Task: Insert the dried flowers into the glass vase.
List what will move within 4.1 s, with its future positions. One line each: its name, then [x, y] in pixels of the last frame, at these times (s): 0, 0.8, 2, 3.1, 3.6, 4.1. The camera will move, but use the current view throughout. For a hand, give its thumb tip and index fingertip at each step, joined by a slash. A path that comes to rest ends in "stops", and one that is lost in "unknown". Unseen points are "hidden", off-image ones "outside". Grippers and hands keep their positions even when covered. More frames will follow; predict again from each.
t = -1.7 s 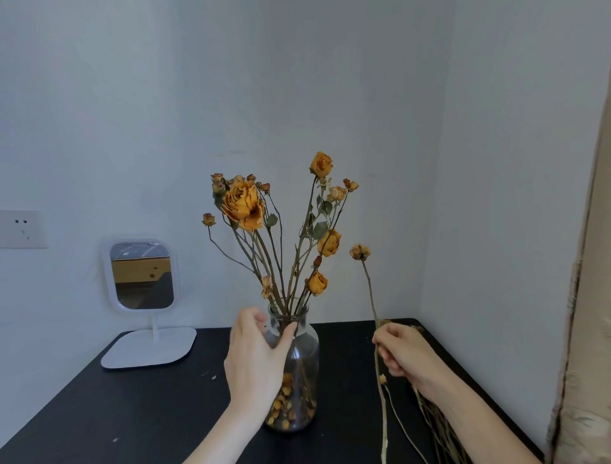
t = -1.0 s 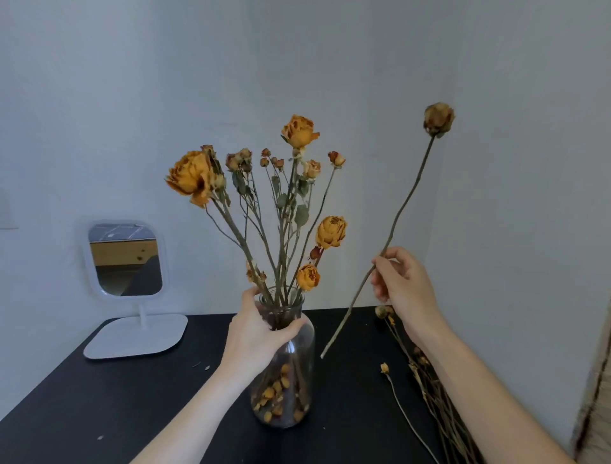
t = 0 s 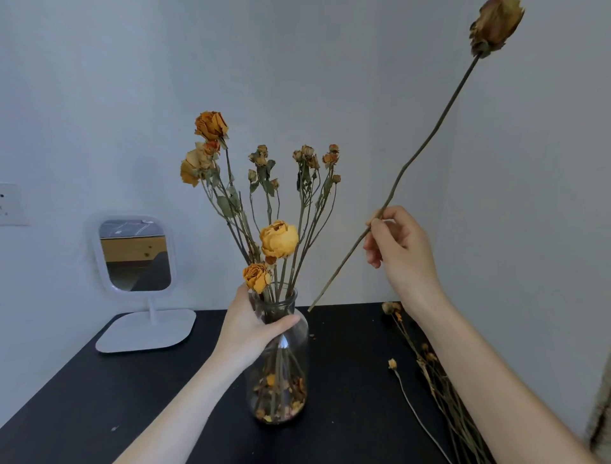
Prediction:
large peach dried rose: [410, 163] [354, 144] [240, 223] [227, 215] stops
short thin stem with tiny yellow bud: [413, 409] [413, 409] [413, 409] [413, 409] [406, 419] [383, 410]
left hand: [299, 317]/[275, 284] [288, 318]/[265, 286] [287, 324]/[269, 292] [418, 389]/[405, 401] [397, 389]/[392, 400] [383, 392]/[380, 400]
right hand: [371, 220]/[365, 226] [312, 215]/[306, 221] [262, 266]/[254, 256] [451, 381]/[455, 379] [442, 379]/[454, 393] [448, 386]/[452, 397]

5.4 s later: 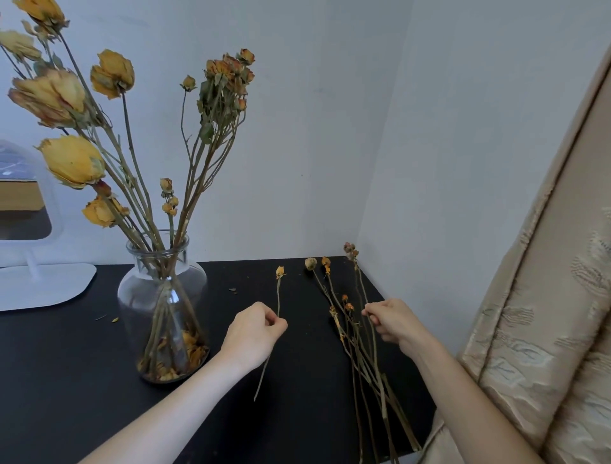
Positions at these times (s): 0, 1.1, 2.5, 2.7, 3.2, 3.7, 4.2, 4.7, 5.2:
clear glass vase: [165, 314] [165, 314] [165, 314] [163, 322] [160, 321] [172, 324] stops
short thin stem with tiny yellow bud: [274, 333] [165, 249] [156, 257] stops
long stem with pink rosebuds: [370, 323] [320, 293] [280, 274] [261, 228] [287, 99] [256, 31] [177, 43] [146, 78] [174, 115]
left hand: [283, 315]/[279, 318] [176, 260]/[183, 260] [162, 270]/[115, 256] [187, 268]/[148, 237] [184, 269]/[156, 242] [194, 266]/[168, 244] [195, 264]/[167, 246] [192, 266]/[169, 250] [192, 266]/[171, 255]
right hand: [367, 308]/[364, 319] [318, 268]/[310, 282] [277, 252]/[269, 268] [262, 216]/[250, 235] [267, 143]/[248, 156] [227, 96]/[205, 107] [163, 120]/[158, 125] [160, 184]/[164, 198] [162, 194]/[166, 202]

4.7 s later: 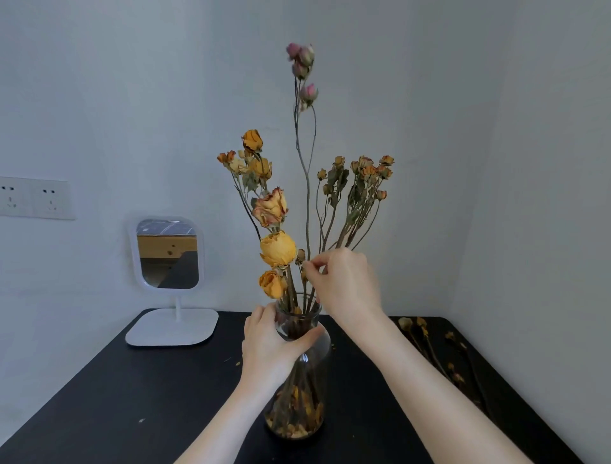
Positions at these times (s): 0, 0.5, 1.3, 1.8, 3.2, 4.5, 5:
long stem with pink rosebuds: [307, 182] [321, 205] [311, 218] stops
forked stem with one red rosebud: hidden hidden hidden hidden [470, 438] [359, 298] [249, 191]
long dark crooked stem with small orange flower: hidden hidden [472, 375] hidden [511, 418] [449, 318] [426, 307]
left hand: [321, 325]/[298, 307] [321, 324]/[301, 312] [315, 330]/[297, 305] [360, 415]/[345, 393] [462, 410]/[447, 413] [361, 313]/[367, 311] [268, 217]/[278, 222]
right hand: [305, 256]/[304, 266] [304, 263]/[304, 268] [294, 275]/[298, 280] [370, 312]/[371, 323] [497, 420]/[509, 443] [434, 322]/[435, 329] [413, 313]/[412, 319]

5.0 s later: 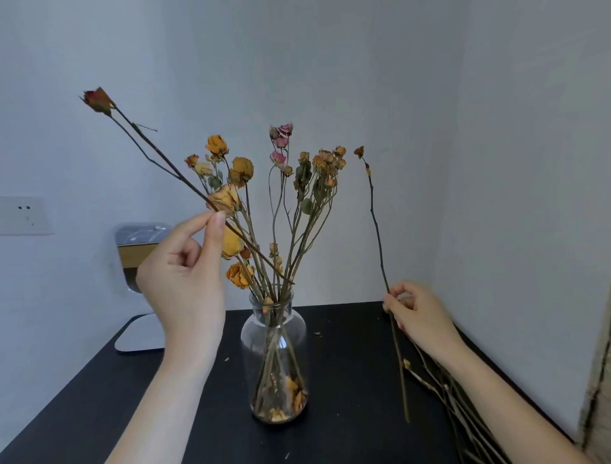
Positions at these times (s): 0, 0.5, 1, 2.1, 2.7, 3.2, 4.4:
forked stem with one red rosebud: [196, 189] [253, 245] [276, 272] [276, 263] stops
long dark crooked stem with small orange flower: [387, 285] [383, 289] [384, 290] [377, 159] [327, 141] [278, 177] [263, 238]
left hand: [222, 212]/[229, 216] [256, 249]/[260, 250] [281, 283]/[281, 280] [296, 314]/[276, 289] stops
right hand: [383, 294]/[383, 299] [379, 298]/[379, 302] [380, 300]/[381, 307] [354, 220]/[350, 226] [296, 221]/[291, 229] [267, 248]/[275, 248] [266, 272]/[266, 266]

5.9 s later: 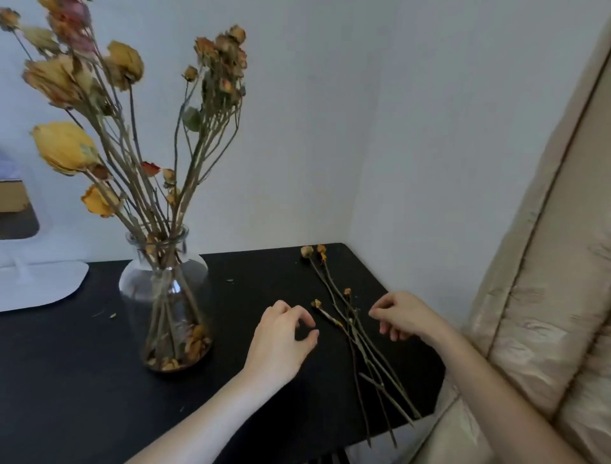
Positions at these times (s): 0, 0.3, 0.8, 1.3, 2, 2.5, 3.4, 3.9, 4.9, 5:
clear glass vase: [168, 304] [168, 304] [168, 304] [168, 304] [168, 304] [168, 304] [168, 304] [168, 304] [182, 311] [179, 311]
stem with orange-red rosebuds: [354, 359] [354, 359] [338, 357] [321, 330] [120, 187] [24, 88] [131, 189] [138, 180] hidden hidden
short greenish stem with tiny dark bud: [370, 373] [370, 373] [378, 370] [368, 318] [293, 287] [279, 283] [264, 290] [260, 289] [260, 199] [262, 185]
left hand: [322, 325]/[319, 319] [356, 340]/[347, 343] [344, 343]/[333, 347] [325, 311]/[324, 321] [155, 230]/[154, 230] [77, 136]/[73, 129] [151, 207]/[149, 198] [147, 184]/[155, 193] [192, 249]/[124, 223] [189, 252]/[123, 224]
right hand: [370, 311]/[370, 315] [366, 338]/[374, 342] [364, 348]/[370, 357] [361, 298]/[364, 307] [291, 266]/[294, 272] [277, 264]/[279, 268] [263, 270]/[265, 270] [258, 269]/[261, 270] [264, 202]/[261, 194] [265, 188]/[260, 183]

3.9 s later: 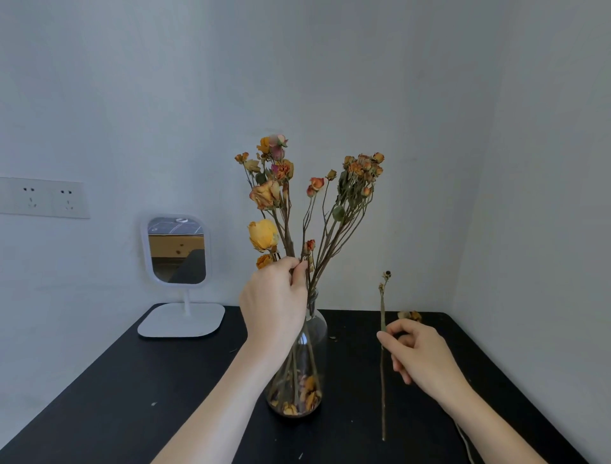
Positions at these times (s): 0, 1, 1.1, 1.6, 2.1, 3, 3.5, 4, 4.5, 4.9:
clear glass vase: [303, 359] [306, 360] [304, 360] [291, 366] [292, 366] [289, 367] [289, 369] [289, 368] [290, 351] [290, 351]
short greenish stem with tiny dark bud: [383, 352] [391, 276] [394, 265] [397, 252] [384, 238] [295, 276] [293, 285] hidden hidden hidden
left hand: [303, 257]/[304, 263] [320, 308]/[272, 281] [318, 310]/[271, 282] [313, 326]/[280, 286] [310, 319]/[277, 283] [307, 325]/[294, 300] [305, 326]/[292, 296] [305, 322]/[294, 292] [336, 397]/[331, 379] [444, 418]/[435, 416]
right hand: [376, 333]/[377, 334] [387, 275]/[385, 268] [390, 264]/[384, 259] [393, 254]/[383, 250] [378, 250]/[363, 239] [288, 275]/[291, 270] [285, 280]/[290, 270] [286, 293]/[294, 275] [417, 337]/[416, 336] [484, 399]/[492, 413]

